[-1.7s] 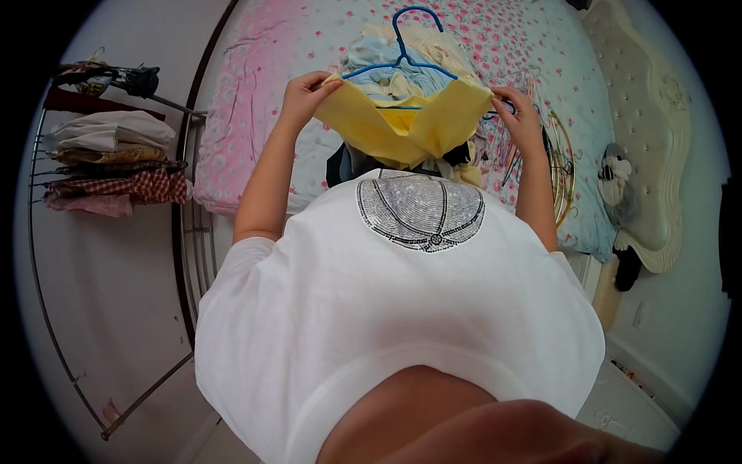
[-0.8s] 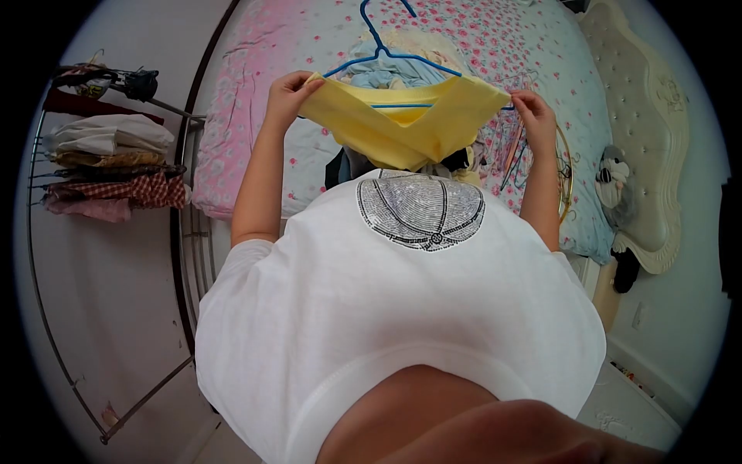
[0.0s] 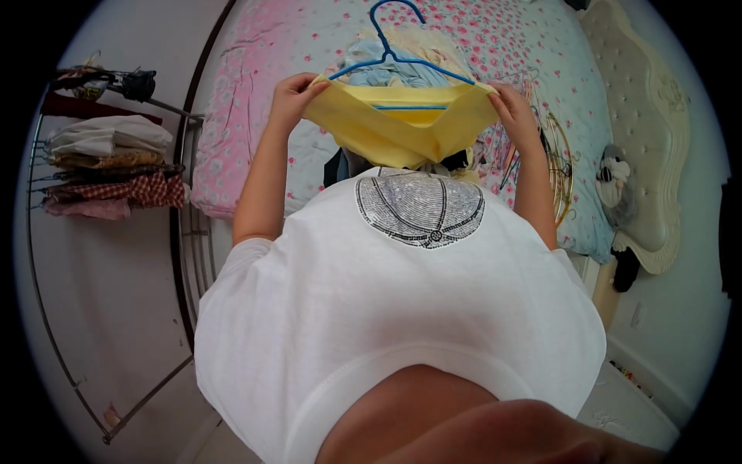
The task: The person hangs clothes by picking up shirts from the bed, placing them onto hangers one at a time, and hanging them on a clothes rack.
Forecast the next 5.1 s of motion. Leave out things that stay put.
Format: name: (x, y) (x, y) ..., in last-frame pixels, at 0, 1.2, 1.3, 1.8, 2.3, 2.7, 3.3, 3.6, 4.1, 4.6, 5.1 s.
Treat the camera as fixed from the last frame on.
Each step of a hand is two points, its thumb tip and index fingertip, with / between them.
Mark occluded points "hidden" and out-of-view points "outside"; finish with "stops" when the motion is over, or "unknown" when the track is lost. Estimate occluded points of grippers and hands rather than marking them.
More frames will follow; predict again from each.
yellow sleeveless knit top: (403, 130) (410, 122) (413, 123) (447, 93) (419, 104) (421, 106) (421, 128) (424, 138) (427, 149) (413, 138) (296, 190)
blue clothes hanger: (390, 59) (447, 50) (453, 45) (548, 20) (536, 28) (510, 28) (490, 67) (467, 82) (416, 86) (356, 88) (222, 156)
left hand: (326, 83)/(325, 82) (328, 81)/(311, 58) (338, 84)/(308, 56) (365, 82)/(369, 76) (328, 90)/(332, 83) (360, 87)/(351, 69) (335, 86)/(324, 65) (343, 100)/(342, 91) (345, 125)/(341, 121) (302, 145)/(300, 144) (204, 220)/(205, 219)
right hand: (490, 97)/(489, 88) (508, 95)/(508, 94) (518, 92)/(519, 93) (577, 89)/(574, 88) (561, 97)/(558, 96) (552, 94)/(551, 92) (533, 115)/(535, 112) (522, 119)/(522, 115) (497, 109)/(500, 96) (484, 84)/(477, 80) (332, 105)/(333, 103)

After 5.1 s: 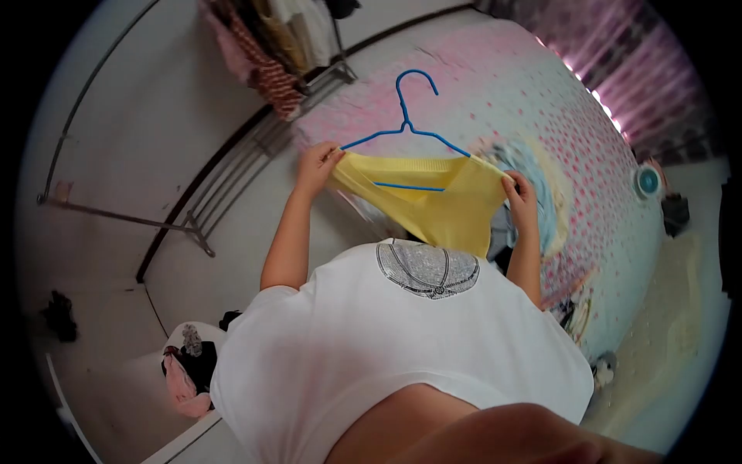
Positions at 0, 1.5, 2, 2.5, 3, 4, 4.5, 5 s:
yellow sleeveless knit top: (431, 205) (200, 83) (216, 86) (218, 83) (206, 82) (205, 81) (208, 76) (201, 76)
blue clothes hanger: (407, 130) (189, 73) (191, 67) (203, 59) (195, 60) (196, 60) (195, 55) (187, 56)
left hand: (343, 153)/(340, 152) (204, 89)/(205, 89) (210, 77)/(212, 75) (182, 89)/(183, 89) (180, 81)/(181, 83) (181, 80)/(182, 81) (175, 83)/(175, 84) (178, 73)/(176, 69)
right hand: (503, 179)/(501, 177) (205, 102)/(209, 93) (224, 72)/(226, 72) (241, 43)/(241, 46) (225, 45)/(226, 44) (228, 44)/(233, 44) (230, 43)/(235, 46) (226, 44)/(227, 49)

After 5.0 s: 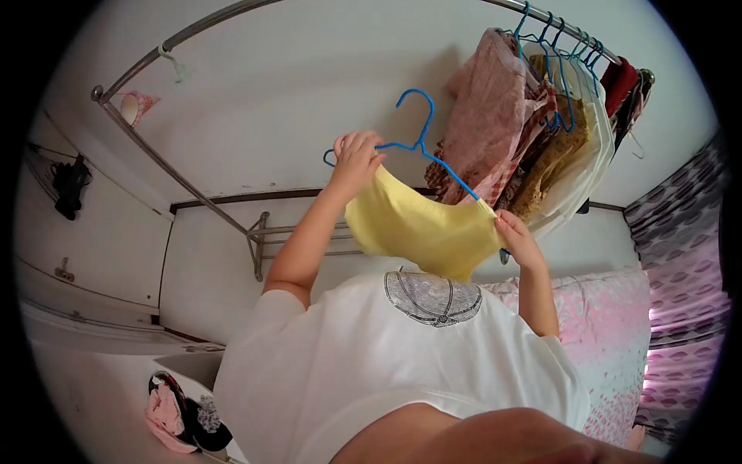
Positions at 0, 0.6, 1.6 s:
yellow sleeveless knit top: (420, 226) (458, 74) (458, 99)
blue clothes hanger: (419, 148) (482, 8) (486, 30)
left hand: (381, 156)/(379, 141) (493, 104)/(496, 76) (484, 109)/(488, 89)
right hand: (496, 220)/(488, 226) (503, 76)/(492, 79) (493, 88)/(496, 86)

